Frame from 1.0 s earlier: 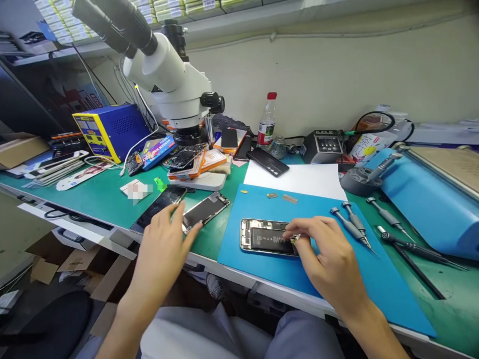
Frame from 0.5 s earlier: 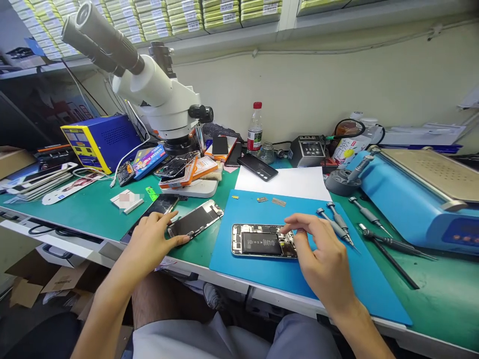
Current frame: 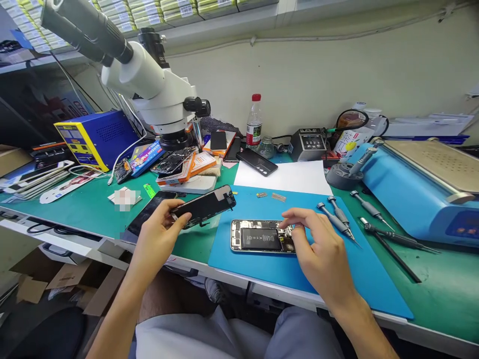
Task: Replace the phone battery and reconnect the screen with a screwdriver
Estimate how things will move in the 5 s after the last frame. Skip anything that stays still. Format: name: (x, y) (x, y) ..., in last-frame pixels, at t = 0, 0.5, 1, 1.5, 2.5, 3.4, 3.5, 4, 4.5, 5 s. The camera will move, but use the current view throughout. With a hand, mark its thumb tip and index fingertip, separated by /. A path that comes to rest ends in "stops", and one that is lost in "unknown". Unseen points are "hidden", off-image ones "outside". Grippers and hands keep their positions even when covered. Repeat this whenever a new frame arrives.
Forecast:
black phone screen assembly: (204, 207) (199, 205) (207, 206) (201, 210) (202, 209) (255, 198) (254, 198) (259, 205) (258, 210) (258, 210)
left hand: (190, 212)/(183, 204) (187, 209)/(184, 198) (210, 214)/(216, 211) (248, 246)/(251, 241) (194, 223)/(179, 212) (240, 208)/(237, 200) (240, 209)/(237, 201) (236, 213)/(236, 203) (236, 215)/(238, 208) (235, 215)/(239, 208)
right hand: (297, 223)/(282, 218) (301, 221)/(288, 213) (306, 214)/(296, 205) (281, 233)/(271, 240) (298, 222)/(284, 213) (276, 236)/(260, 232) (272, 235)/(256, 228) (268, 233)/(255, 225) stops

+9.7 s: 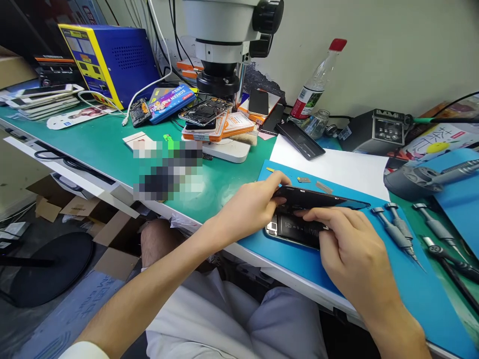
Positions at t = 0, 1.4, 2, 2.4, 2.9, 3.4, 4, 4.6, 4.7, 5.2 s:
right hand: (325, 222)/(306, 217) (320, 226)/(301, 217) (331, 227)/(314, 218) (330, 228)/(312, 220) (318, 228)/(303, 219) (322, 230)/(305, 224) (316, 231)/(300, 223) (325, 234)/(308, 225) (329, 234)/(312, 225) (318, 230)/(304, 220)

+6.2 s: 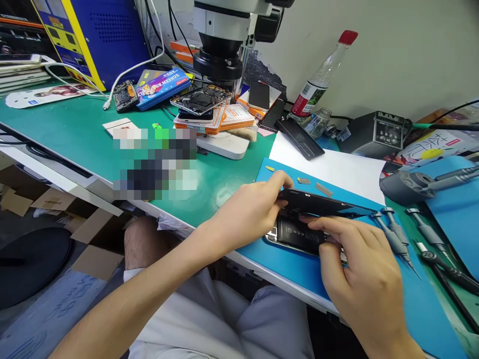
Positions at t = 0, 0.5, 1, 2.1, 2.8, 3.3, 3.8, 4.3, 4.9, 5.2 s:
black phone screen assembly: (324, 204) (323, 205) (322, 206) (325, 215) (323, 212) (322, 210) (324, 210) (322, 209) (333, 225) (336, 223)
left hand: (280, 200)/(291, 193) (281, 199)/(292, 192) (281, 200)/(292, 193) (286, 205)/(296, 198) (281, 204)/(293, 196) (281, 202)/(293, 195) (282, 203)/(293, 196) (283, 203)/(292, 194) (308, 206)/(296, 208) (312, 208)/(302, 209)
right hand: (328, 233)/(312, 225) (307, 233)/(296, 223) (327, 237)/(309, 231) (442, 202)/(417, 194) (357, 241)/(345, 235) (354, 240)/(342, 235) (349, 238)/(337, 232) (363, 245)/(351, 238) (443, 266)/(431, 256) (392, 204)/(367, 197)

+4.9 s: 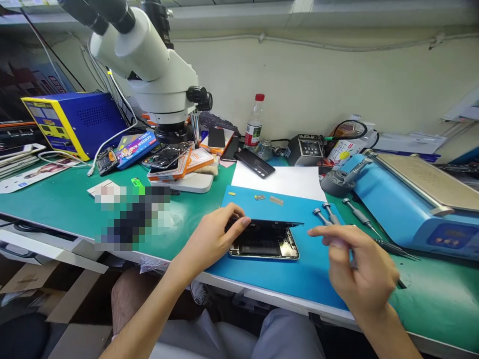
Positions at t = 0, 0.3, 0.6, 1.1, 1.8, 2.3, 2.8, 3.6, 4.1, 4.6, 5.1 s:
black phone screen assembly: (268, 226) (268, 225) (264, 218) (264, 212) (271, 211) (267, 212) stops
small metal connector cover plate: (260, 196) (260, 196) (260, 197) (311, 169) (282, 230) (279, 234) stops
left hand: (247, 217)/(245, 221) (248, 218)/(248, 221) (239, 213)/(245, 201) (242, 222)/(251, 207) (274, 222)/(273, 222) (274, 234)/(275, 233) (278, 243)/(285, 240) (277, 243)/(284, 241) (276, 243)/(284, 240) (274, 244)/(282, 244) (276, 245)/(282, 243)
right hand: (328, 236)/(317, 231) (301, 201)/(291, 200) (262, 198)/(258, 196) (322, 168)/(310, 166) (293, 224)/(286, 225) (289, 226)/(281, 229) (287, 228)/(280, 228) (294, 225)/(281, 224) (287, 230)/(279, 227) (287, 230)/(279, 230) (294, 229)/(284, 230)

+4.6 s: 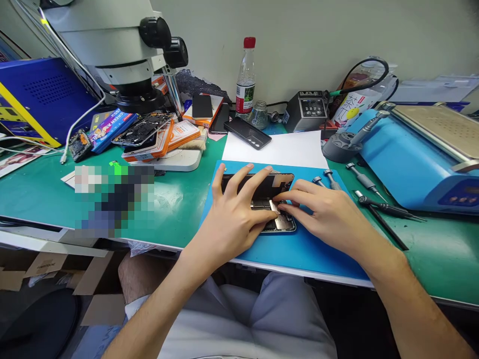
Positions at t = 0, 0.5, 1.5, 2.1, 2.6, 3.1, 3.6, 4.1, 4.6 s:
left hand: (269, 218)/(278, 217) (272, 219)/(279, 216) (272, 220)/(277, 217) (263, 209)/(272, 201) (254, 196)/(270, 190) (258, 208)/(277, 208) (261, 210)/(276, 210) stops
right hand: (284, 202)/(276, 202) (292, 199)/(281, 202) (285, 203)/(282, 201) (281, 206)/(275, 200) (279, 206)/(278, 202) (280, 197)/(278, 200) (280, 197)/(277, 200) (291, 204)/(284, 205) (292, 212)/(280, 213)

